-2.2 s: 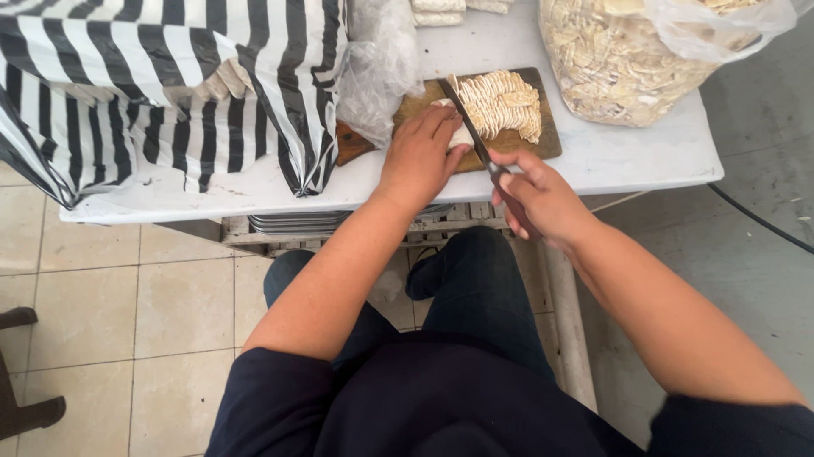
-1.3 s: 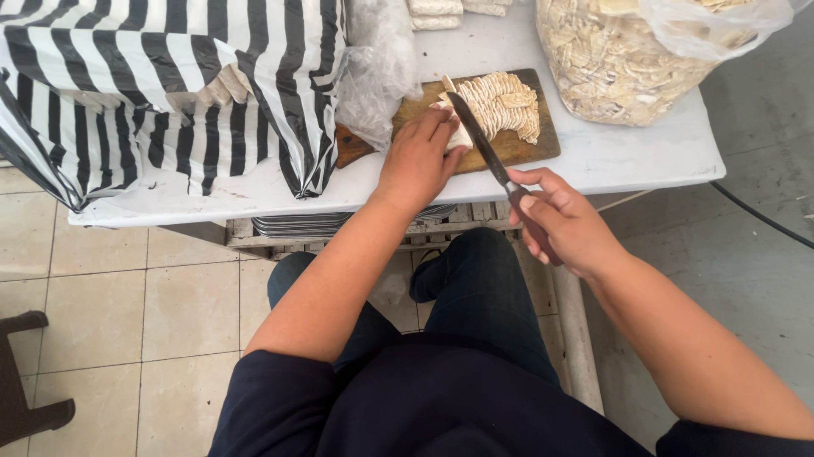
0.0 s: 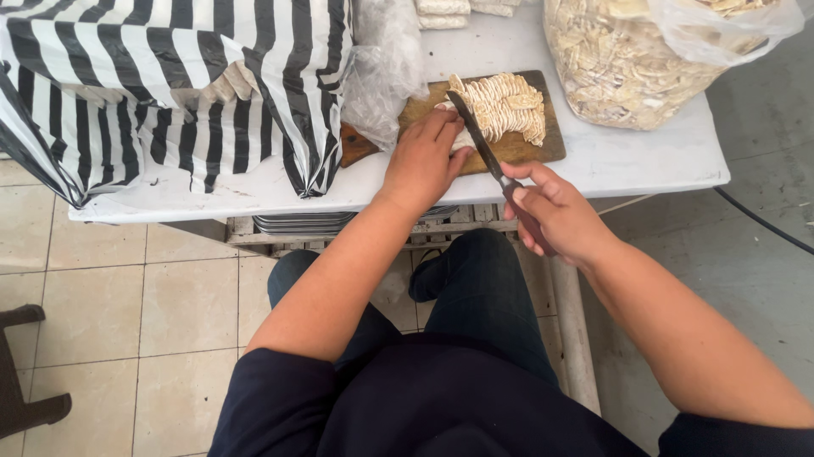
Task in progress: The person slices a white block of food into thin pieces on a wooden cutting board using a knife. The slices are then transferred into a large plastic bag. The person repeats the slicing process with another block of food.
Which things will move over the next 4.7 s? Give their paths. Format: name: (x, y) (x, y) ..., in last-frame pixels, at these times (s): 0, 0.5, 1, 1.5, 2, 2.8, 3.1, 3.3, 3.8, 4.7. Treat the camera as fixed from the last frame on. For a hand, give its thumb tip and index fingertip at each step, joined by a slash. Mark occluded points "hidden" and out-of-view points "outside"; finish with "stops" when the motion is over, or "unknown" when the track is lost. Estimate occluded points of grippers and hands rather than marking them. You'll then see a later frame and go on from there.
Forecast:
knife with wooden handle: (501, 176) (512, 197) (509, 183) (501, 184) (510, 182) (507, 192) (509, 200) (506, 185) (497, 180) (518, 195)
right hand: (518, 193)/(501, 170) (528, 212)/(511, 191) (528, 201)/(511, 177) (518, 201)/(502, 179) (528, 202)/(510, 178) (525, 211)/(507, 190) (527, 217)/(511, 194) (523, 203)/(506, 179) (513, 196)/(496, 173) (537, 216)/(519, 191)

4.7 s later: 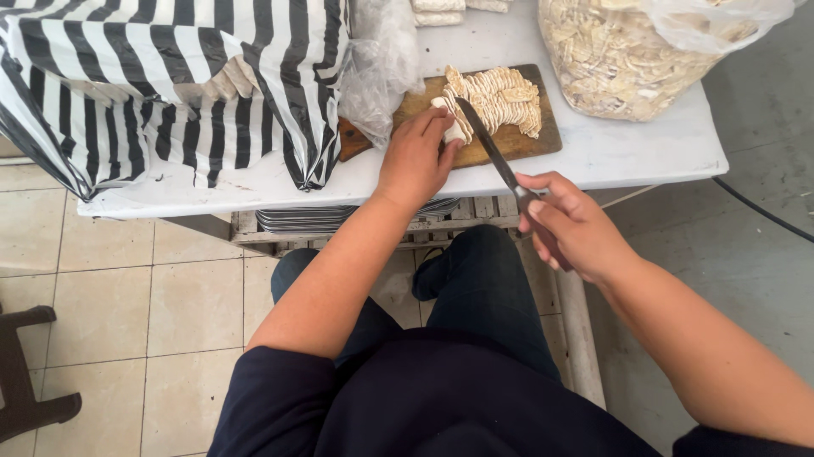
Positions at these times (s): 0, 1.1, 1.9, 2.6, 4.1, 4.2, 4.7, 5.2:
knife with wooden handle: (515, 187) (534, 221) (500, 178) (536, 222) (493, 174) (487, 167) (524, 217) (500, 175)
right hand: (534, 206)/(516, 183) (557, 238)/(536, 215) (516, 194)/(498, 173) (560, 236)/(534, 215) (510, 190)/(493, 168) (505, 181)/(487, 158) (545, 233)/(524, 211) (516, 192)/(499, 171)

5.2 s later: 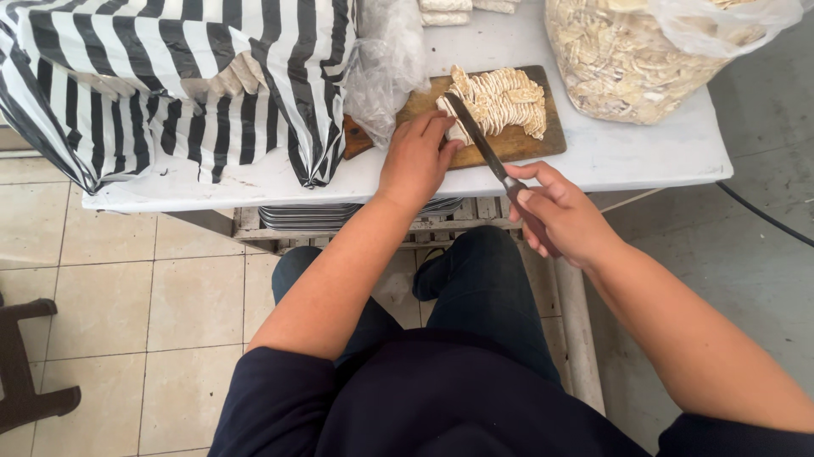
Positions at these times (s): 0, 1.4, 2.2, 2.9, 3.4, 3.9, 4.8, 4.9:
knife with wooden handle: (506, 178) (517, 189) (492, 170) (502, 181) (481, 159) (541, 226) (491, 178) (491, 180)
right hand: (522, 194)/(505, 174) (538, 210)/(520, 185) (511, 186)/(493, 165) (519, 197)/(501, 174) (497, 172)/(478, 152) (566, 240)/(540, 221) (508, 193)/(489, 173) (508, 194)/(489, 174)

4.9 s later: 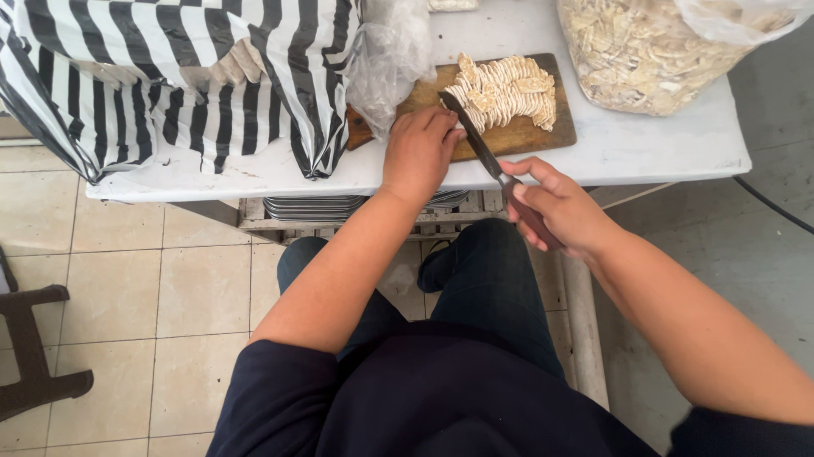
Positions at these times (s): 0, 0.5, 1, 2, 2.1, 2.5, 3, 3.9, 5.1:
knife with wooden handle: (501, 174) (518, 190) (505, 177) (514, 191) (512, 188) (514, 197) (520, 200) (539, 212) (610, 194)
wooden cutting board: (482, 110) (482, 110) (482, 110) (482, 110) (482, 110) (482, 110) (482, 110) (482, 110) (515, 111)
pile of thin food slices: (504, 91) (504, 91) (504, 91) (504, 91) (504, 91) (504, 91) (504, 91) (504, 91) (551, 80)
left hand: (460, 134)/(454, 119) (459, 133)/(458, 124) (458, 133)/(453, 127) (455, 133)/(452, 130) (453, 134)/(452, 130) (454, 132)/(450, 131) (451, 134)/(449, 132) (435, 120)/(440, 113) (446, 156)/(418, 112)
right hand: (518, 190)/(499, 168) (536, 206)/(517, 184) (524, 193)/(504, 170) (536, 209)/(515, 188) (533, 207)/(512, 185) (535, 213)/(514, 192) (541, 218)/(521, 195) (569, 231)/(546, 206) (634, 229)/(622, 193)

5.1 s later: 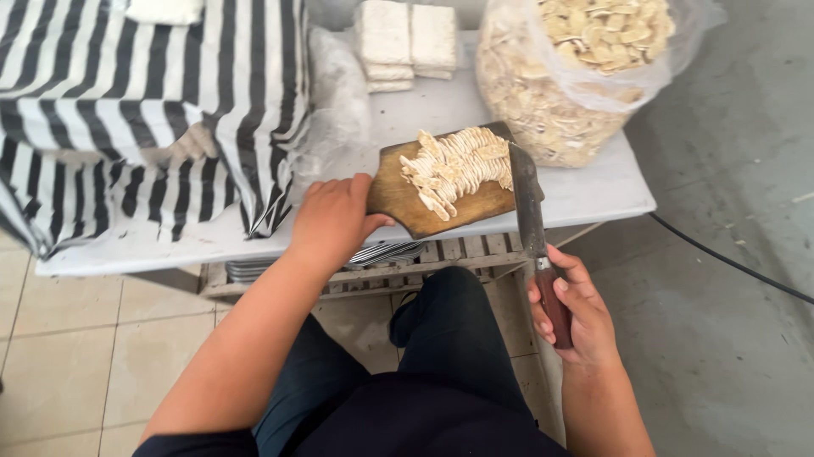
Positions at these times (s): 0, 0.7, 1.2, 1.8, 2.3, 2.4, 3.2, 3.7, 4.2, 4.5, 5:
knife with wooden handle: (539, 250) (700, 227) (733, 195) (634, 52) (625, 44) (627, 47) (640, 40) (650, 45) (490, 186) (474, 179) (460, 196)
wooden cutting board: (445, 184) (511, 91) (576, 24) (571, 35) (560, 33) (560, 34) (516, 13) (462, 130) (445, 188) (438, 186) (434, 208)
pile of thin food slices: (458, 166) (540, 66) outside (637, 5) outside (636, 1) (629, 25) stops
left hand: (392, 224)/(363, 186) (423, 147)/(377, 92) (507, 49)/outside (535, 45)/outside (533, 43)/outside (532, 42)/outside (467, 27)/outside (385, 169)/(343, 115) (397, 231)/(370, 203) (388, 222)/(371, 189) (579, 77)/(587, 48)
right hand: (562, 281)/(549, 249) (714, 279)/(710, 238) (727, 239)/(738, 212) (664, 69)/(645, 42) (647, 59)/(633, 40) (651, 61)/(636, 40) (658, 51)/(648, 34) (673, 62)/(661, 35) (510, 223)/(508, 192) (484, 213)/(486, 182) (569, 187)/(568, 181)

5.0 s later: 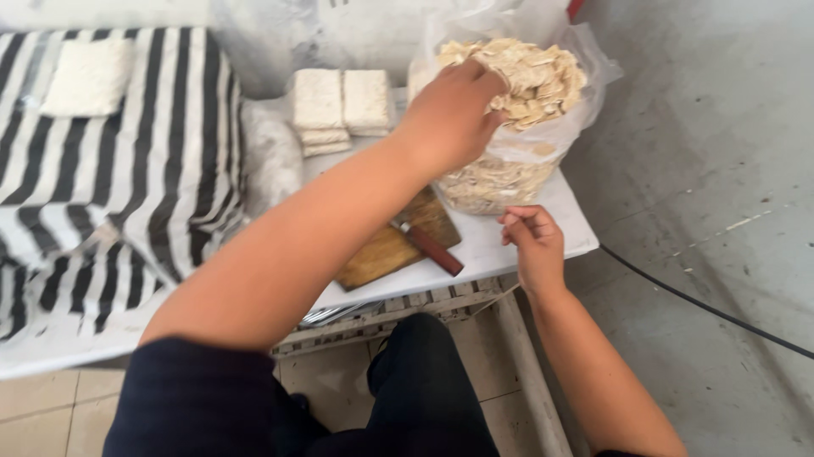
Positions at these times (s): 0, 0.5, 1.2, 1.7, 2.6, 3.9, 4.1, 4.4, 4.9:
left hand: (498, 119)/(503, 91) (541, 91)/(541, 54) (525, 76)/(524, 58) (533, 91)/(536, 72) (522, 78)/(513, 78) (565, 107)/(578, 84) (562, 100)/(564, 77) (553, 119)/(552, 100) (507, 124)/(508, 95)
right hand: (510, 218)/(509, 211) (532, 215)/(530, 209) stops

